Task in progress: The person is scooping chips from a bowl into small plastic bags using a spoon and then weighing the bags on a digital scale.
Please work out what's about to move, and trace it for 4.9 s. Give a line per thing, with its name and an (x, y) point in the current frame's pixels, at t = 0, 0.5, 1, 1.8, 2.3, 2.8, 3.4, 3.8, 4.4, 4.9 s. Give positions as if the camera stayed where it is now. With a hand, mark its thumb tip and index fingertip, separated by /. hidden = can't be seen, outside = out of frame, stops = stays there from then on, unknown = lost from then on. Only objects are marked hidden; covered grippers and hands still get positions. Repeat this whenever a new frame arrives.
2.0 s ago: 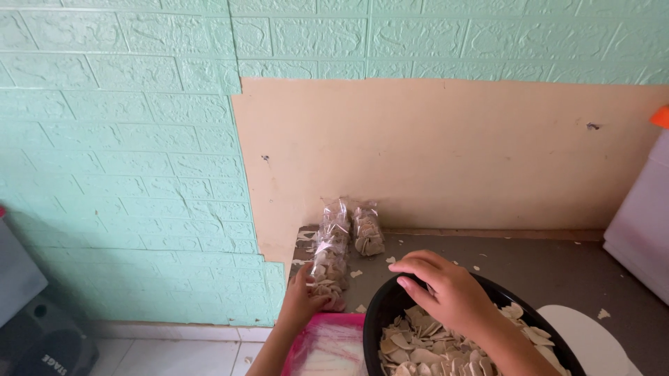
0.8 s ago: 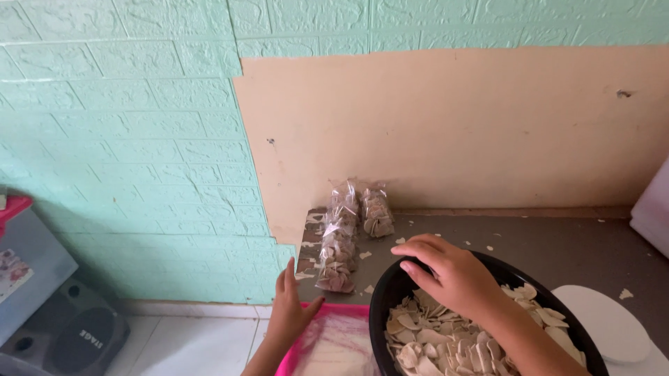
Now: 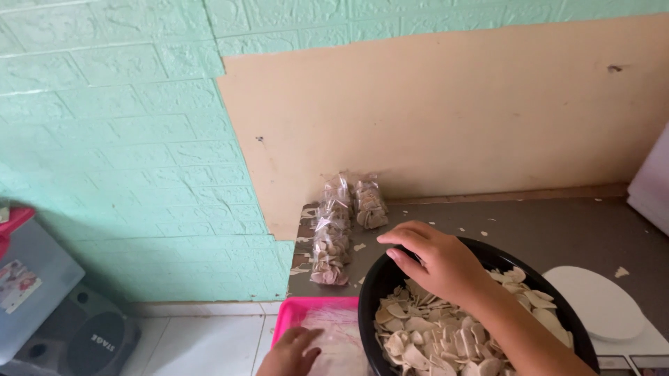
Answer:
metal spoon: hidden (455, 264) (493, 202) (480, 202) (458, 235) (447, 237) (429, 223) (452, 225) (436, 245) (419, 238)
open clear plastic bag: hidden (285, 256) (432, 259) (442, 249) (414, 244) (412, 236) (411, 224) (437, 233) (407, 245) (401, 239)
left hand: (320, 352)/(322, 330) (304, 269)/(238, 235) (423, 253)/(403, 218) (415, 252)/(429, 246) (420, 277)/(417, 244) (427, 272)/(405, 233) (428, 274)/(406, 231) (428, 279)/(429, 256) (385, 238)/(406, 231) (366, 231)/(388, 221)
right hand: (395, 253)/(383, 240) (448, 206)/(435, 201) (565, 178)/(536, 177) (586, 185)/(537, 179) (541, 267)/(489, 253) (483, 231)/(455, 232) (443, 210)/(429, 207) (496, 186)/(469, 188) (471, 196)/(447, 209) (451, 213)/(442, 216)

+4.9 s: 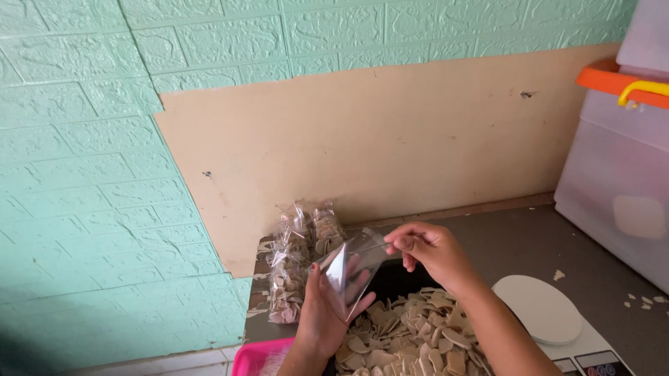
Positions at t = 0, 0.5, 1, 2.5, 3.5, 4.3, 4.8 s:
metal spoon: (368, 267) (371, 268) (424, 226) (422, 235) (373, 248) (374, 261) (399, 240)
left hand: (314, 265)/(338, 251) (316, 266)/(337, 260) (319, 269)/(342, 264) (318, 269)/(338, 259) (316, 266)/(351, 258) (320, 266)/(349, 261) (324, 268)/(351, 265)
right hand: (395, 239)/(388, 242) (392, 250)/(385, 258) (471, 196)/(450, 212) (461, 201)/(442, 220) (406, 229)/(391, 237) (402, 240)/(389, 250) (438, 214)/(417, 224)

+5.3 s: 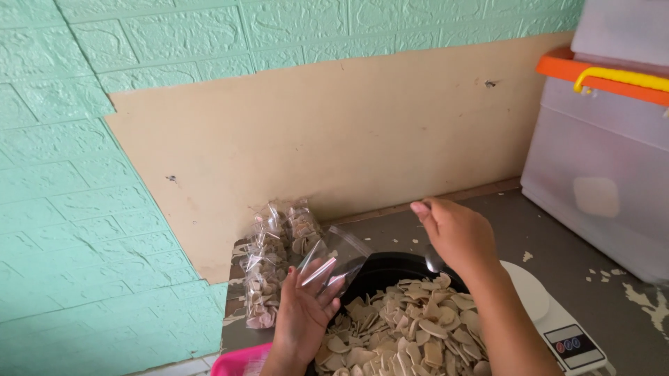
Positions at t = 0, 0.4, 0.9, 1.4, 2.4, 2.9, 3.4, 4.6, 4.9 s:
metal spoon: (433, 255) (401, 266) (372, 271) (382, 267) (378, 273) (397, 253) (407, 229) (376, 276) (378, 276)
open clear plastic bag: (331, 266) (328, 264) (328, 266) (326, 267) (321, 266) (329, 266) (347, 274) (322, 269) (321, 270)
left hand: (292, 270)/(321, 261) (288, 269)/(317, 259) (288, 271)/(317, 261) (287, 273)/(315, 265) (282, 275)/(311, 263) (292, 272)/(322, 261) (308, 269)/(339, 268) (286, 273)/(310, 256) (296, 275)/(312, 257)
right hand: (418, 205)/(423, 221) (390, 238)/(392, 248) (371, 241)/(370, 259) (387, 237)/(382, 261) (388, 244)/(381, 262) (410, 214)/(402, 239) (443, 193)/(426, 215) (385, 241)/(382, 263) (382, 241)/(380, 265)

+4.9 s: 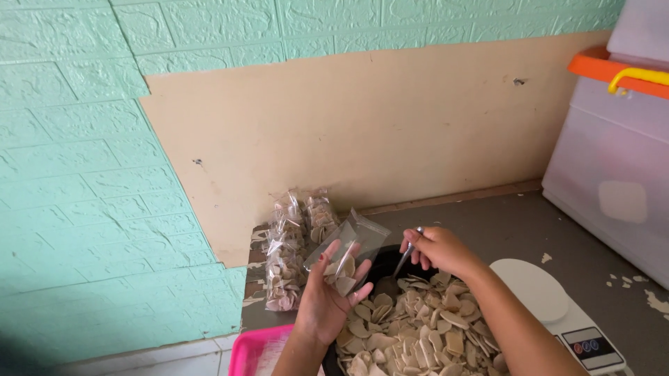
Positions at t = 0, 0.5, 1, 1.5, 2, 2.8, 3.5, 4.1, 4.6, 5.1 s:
metal spoon: (401, 263) (400, 266) (404, 269) (398, 275) (399, 268) (430, 229) (443, 208) (382, 273) (397, 275) (390, 273)
open clear plastic bag: (348, 254) (344, 254) (345, 253) (341, 254) (341, 256) (359, 266) (336, 256) (344, 259) stops
left hand: (325, 256)/(339, 241) (340, 265)/(336, 245) (336, 263)/(336, 245) (339, 265)/(329, 244) (325, 259)/(328, 245) (333, 256)/(356, 249) (306, 253)/(335, 240) (313, 255)/(340, 242) stops
right hand: (407, 230)/(403, 253) (401, 234)/(400, 260) (405, 236)/(404, 262) (400, 247)/(396, 269) (410, 235)/(404, 256) (466, 193)/(450, 212) (496, 191)/(469, 204) (391, 253)/(384, 270) (404, 239)/(402, 263) (401, 246)/(394, 265)

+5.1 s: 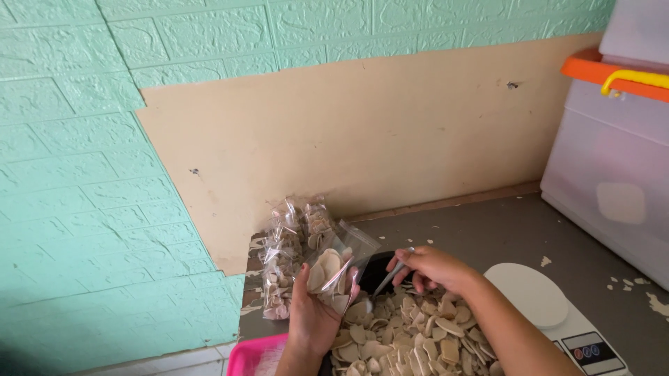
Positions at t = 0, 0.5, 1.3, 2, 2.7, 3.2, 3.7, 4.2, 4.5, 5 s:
metal spoon: (387, 280) (391, 283) (389, 287) (395, 287) (412, 255) (405, 237) (399, 228) (391, 267) (384, 276) (387, 284)
open clear plastic bag: (338, 266) (339, 267) (336, 264) (337, 266) (342, 268) (352, 273) (346, 274) (332, 268) (335, 267) (337, 271)
left hand: (307, 264)/(335, 251) (307, 266)/(336, 252) (305, 265)/(333, 252) (307, 266)/(335, 252) (313, 266)/(341, 257) (322, 266)/(349, 256) (315, 265)/(344, 253) (327, 272)/(326, 254) stops
right hand: (396, 252)/(390, 271) (397, 255)/(392, 276) (392, 262)/(388, 282) (395, 261)/(391, 283) (426, 217)/(419, 238) (432, 215)/(419, 229) (439, 218)/(420, 224) (402, 252)/(391, 258) (389, 256)/(383, 274) (393, 258)/(389, 277)

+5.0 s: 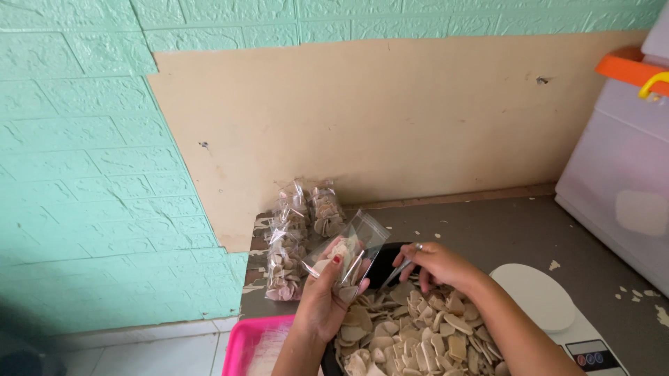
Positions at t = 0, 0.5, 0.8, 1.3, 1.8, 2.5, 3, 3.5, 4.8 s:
metal spoon: (394, 275) (394, 274) (395, 273) (406, 260) (430, 242) (411, 223) (416, 232) (400, 265) (397, 264)
open clear plastic bag: (346, 257) (345, 257) (344, 257) (340, 255) (351, 257) (360, 267) (336, 258) (339, 251) (341, 251)
left hand: (339, 258)/(340, 239) (333, 257)/(338, 239) (324, 254)/(338, 240) (312, 254)/(326, 238) (329, 253)/(345, 239) (336, 253)/(361, 249) (332, 260)/(344, 243) (323, 253)/(334, 242) (330, 258)/(335, 248)
right hand: (403, 248)/(396, 268) (402, 249)/(396, 267) (403, 249)/(396, 267) (424, 227)/(413, 248) (454, 204)/(443, 225) (457, 206)/(434, 215) (448, 207)/(429, 219) (407, 246)/(398, 264) (416, 235)/(405, 254)

